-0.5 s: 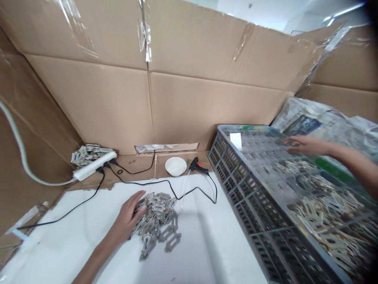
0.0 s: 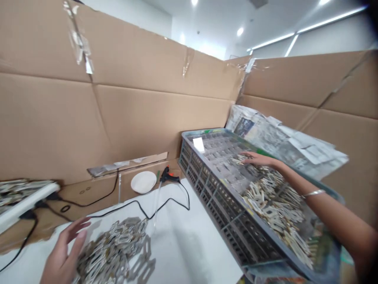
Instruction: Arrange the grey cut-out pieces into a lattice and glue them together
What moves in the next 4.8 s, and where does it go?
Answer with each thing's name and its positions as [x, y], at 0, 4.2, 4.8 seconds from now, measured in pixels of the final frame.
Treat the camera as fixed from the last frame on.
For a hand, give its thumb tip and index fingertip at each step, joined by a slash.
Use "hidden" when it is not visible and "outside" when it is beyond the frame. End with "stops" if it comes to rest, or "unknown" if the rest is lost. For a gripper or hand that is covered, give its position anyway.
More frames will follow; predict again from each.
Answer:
handful of grey cut-out pieces: [240, 160] [248, 157] [222, 153]
left hand: [84, 230]/[86, 219] [230, 148]/[219, 154] [168, 199]/[163, 205]
right hand: [243, 161]/[240, 155] [243, 159]/[244, 155] [216, 159]/[206, 152]

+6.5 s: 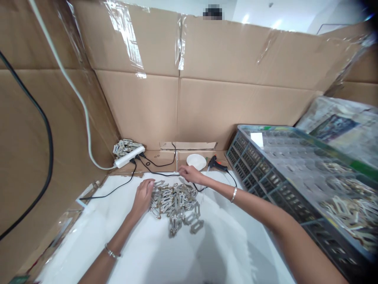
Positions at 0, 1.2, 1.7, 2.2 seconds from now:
right hand: [181, 173]/[178, 172] [158, 148]/[155, 145] [153, 151]/[150, 149] [165, 147]/[162, 146]

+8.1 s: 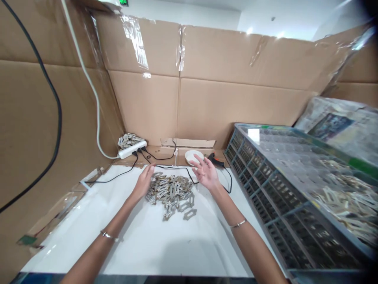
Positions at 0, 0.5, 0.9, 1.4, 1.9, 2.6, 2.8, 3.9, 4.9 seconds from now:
pile of grey cut-out pieces: [171, 195] [177, 193] [173, 194] [171, 198] [173, 203] [175, 206] stops
grey cut-out piece: hidden hidden [157, 172] [157, 172] [157, 172] [157, 172] [157, 172] [147, 171] [148, 169]
left hand: [153, 167]/[156, 164] [179, 194]/[179, 177] [173, 194]/[175, 180] [166, 188]/[167, 177] [162, 183]/[166, 176] [156, 178]/[159, 177] [163, 182]/[164, 183] [152, 178]/[151, 171] [151, 177]/[153, 173]
right hand: [205, 158]/[194, 155] [204, 166]/[195, 162] [180, 195]/[174, 184] [175, 199]/[171, 185] [181, 192]/[178, 189] [185, 188]/[181, 184] [185, 188]/[181, 183] [185, 189]/[181, 185] [168, 178]/[169, 181]

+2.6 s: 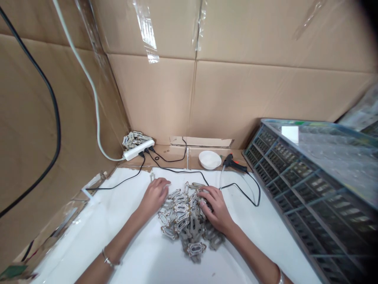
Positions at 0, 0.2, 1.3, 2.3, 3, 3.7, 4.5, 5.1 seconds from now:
grey cut-out piece: hidden hidden hidden [183, 186] [163, 178] stops
left hand: [166, 186]/[170, 184] [175, 192]/[175, 192] [162, 184]/[160, 176] [161, 184]/[162, 178] [160, 185]/[161, 177] [158, 186]/[159, 179] [162, 187]/[165, 182] [196, 187]/[196, 188]
right hand: [203, 202]/[198, 196] [204, 201]/[199, 195] [204, 203]/[198, 198] [181, 186]/[182, 189] [167, 176]/[165, 178] [164, 181]/[162, 181] [201, 182]/[199, 184] [199, 181]/[197, 181]

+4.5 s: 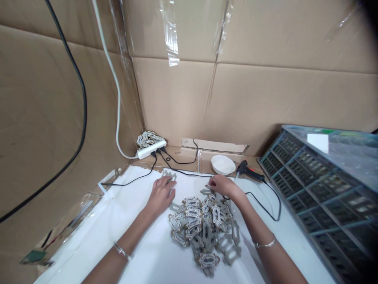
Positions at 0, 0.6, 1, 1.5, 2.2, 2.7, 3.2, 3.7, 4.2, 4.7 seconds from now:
grey cut-out piece: hidden hidden [207, 190] [195, 181] [183, 179] stops
grey cut-out piece: hidden hidden [215, 188] [213, 184] [201, 180] [192, 179] stops
grey cut-out piece: hidden hidden hidden hidden hidden hidden hidden [170, 204] [174, 199] [189, 184]
grey cut-out piece: hidden hidden hidden hidden hidden hidden hidden [190, 200] [189, 197] [202, 179]
left hand: [174, 189]/[177, 184] [208, 193]/[208, 193] [206, 193]/[207, 192] [190, 183]/[192, 182] [180, 187]/[182, 184] [179, 192]/[182, 182] [180, 197]/[181, 195] [176, 208]/[178, 206] [181, 201]/[181, 199] [194, 184]/[192, 183]
right hand: [214, 187]/[211, 189] [211, 186]/[209, 187] [214, 184]/[212, 188] [209, 181]/[207, 187] [199, 186]/[196, 189] [191, 193]/[187, 189] [197, 186]/[193, 186] [194, 203]/[190, 200] [193, 201]/[191, 197] [200, 182]/[202, 180]

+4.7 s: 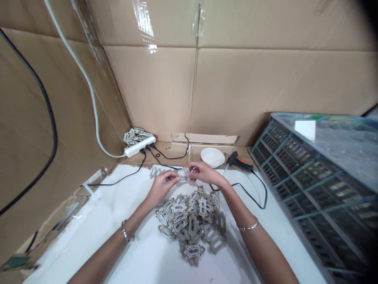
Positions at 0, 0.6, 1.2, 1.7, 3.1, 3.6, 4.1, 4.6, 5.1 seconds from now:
grey cut-out piece: hidden hidden hidden hidden [186, 197] [187, 183] stops
grey cut-out piece: hidden hidden hidden hidden [201, 192] [196, 175] [201, 175] [199, 180] [198, 180]
left hand: [180, 179]/[179, 178] [174, 182]/[181, 178] [173, 187]/[180, 180] [173, 188]/[177, 183] [193, 201]/[191, 197] [187, 185]/[186, 183] [190, 187]/[187, 184] [189, 184]/[188, 184] [187, 179]/[185, 179]
right hand: [186, 177]/[189, 175] [197, 177]/[190, 179] [190, 182]/[182, 185] unknown

